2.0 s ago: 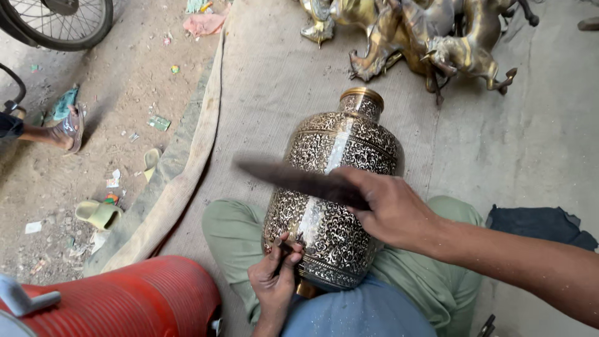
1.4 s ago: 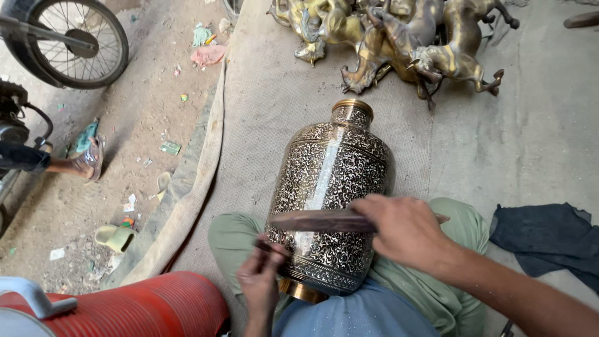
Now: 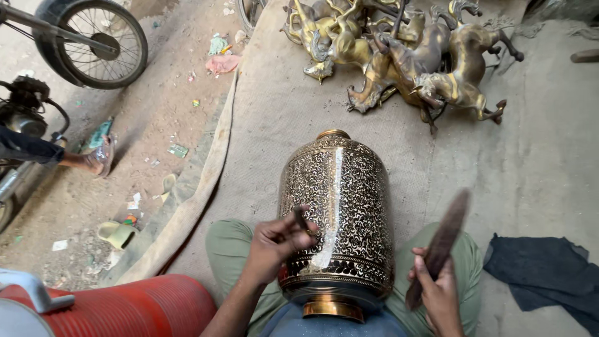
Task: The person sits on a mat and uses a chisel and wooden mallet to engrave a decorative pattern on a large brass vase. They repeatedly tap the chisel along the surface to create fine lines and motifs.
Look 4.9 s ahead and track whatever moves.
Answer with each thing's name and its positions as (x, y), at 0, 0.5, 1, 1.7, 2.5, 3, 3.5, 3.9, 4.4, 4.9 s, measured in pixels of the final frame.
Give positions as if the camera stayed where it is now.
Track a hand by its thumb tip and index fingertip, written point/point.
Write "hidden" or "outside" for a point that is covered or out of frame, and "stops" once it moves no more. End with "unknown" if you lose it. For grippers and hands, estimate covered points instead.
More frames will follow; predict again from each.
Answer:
wooden mallet stick: (440, 247) (414, 236) (401, 253) (416, 249) (391, 262) (432, 260) (410, 242) (387, 265) (396, 264) (417, 269)
small metal chisel: (301, 221) (356, 253) (352, 255) (341, 260) (338, 261) (345, 258) (353, 259) (344, 265) (337, 267) (335, 266)
left hand: (307, 240)/(307, 209) (345, 259)/(366, 244) (349, 255)/(361, 254) (333, 267)/(346, 256) (334, 263)/(345, 261) (335, 262)/(352, 255) (344, 268)/(356, 264) (338, 271)/(349, 268) (326, 273)/(347, 261) (320, 270)/(345, 260)
right hand: (417, 253)/(421, 246) (418, 268)/(431, 239) (442, 282)/(428, 245) (414, 285)/(418, 255) (407, 290)/(408, 252) (414, 281)/(421, 256) (429, 274)/(437, 242) (414, 286)/(409, 259) (400, 287)/(407, 259) (401, 287)/(408, 266)

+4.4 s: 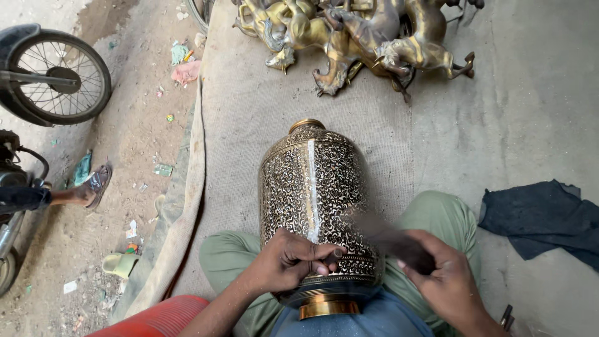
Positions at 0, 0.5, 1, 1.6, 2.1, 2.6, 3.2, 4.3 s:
wooden mallet stick: (391, 241) (413, 242) (373, 251) (404, 240) (424, 225) (385, 251) (429, 233) hidden
small metal chisel: (331, 257) (329, 256) (328, 256) (338, 247) (342, 252) (336, 258) (340, 256) hidden
left hand: (322, 265)/(339, 250) (316, 264)/(337, 248) (320, 254)/(333, 258) (328, 253)/(347, 239) (333, 264)/(345, 245) (329, 263)/(341, 260) (327, 263)/(346, 249) (329, 233)/(337, 230)
right hand: (399, 262)/(401, 234) (400, 262)/(403, 241) (414, 270)/(403, 245) (412, 255)/(408, 232) (410, 259)/(407, 231) (411, 267)/(404, 238) (405, 266)/(407, 239) unknown

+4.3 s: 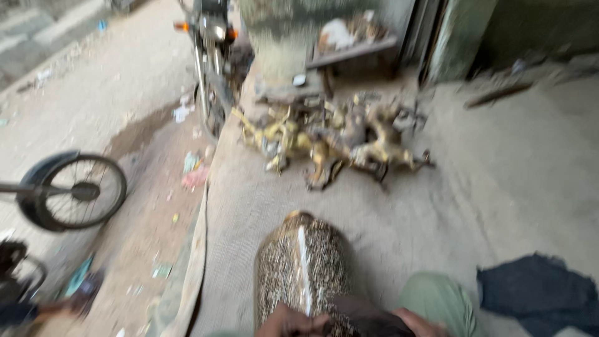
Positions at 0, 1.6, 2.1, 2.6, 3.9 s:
wooden mallet stick: hidden (351, 309) (368, 295) (371, 294) (392, 316)
left hand: (326, 328)/(334, 324) (330, 319)/(337, 314) (329, 320)/(336, 316) (327, 320)/(334, 317) outside/(350, 325)

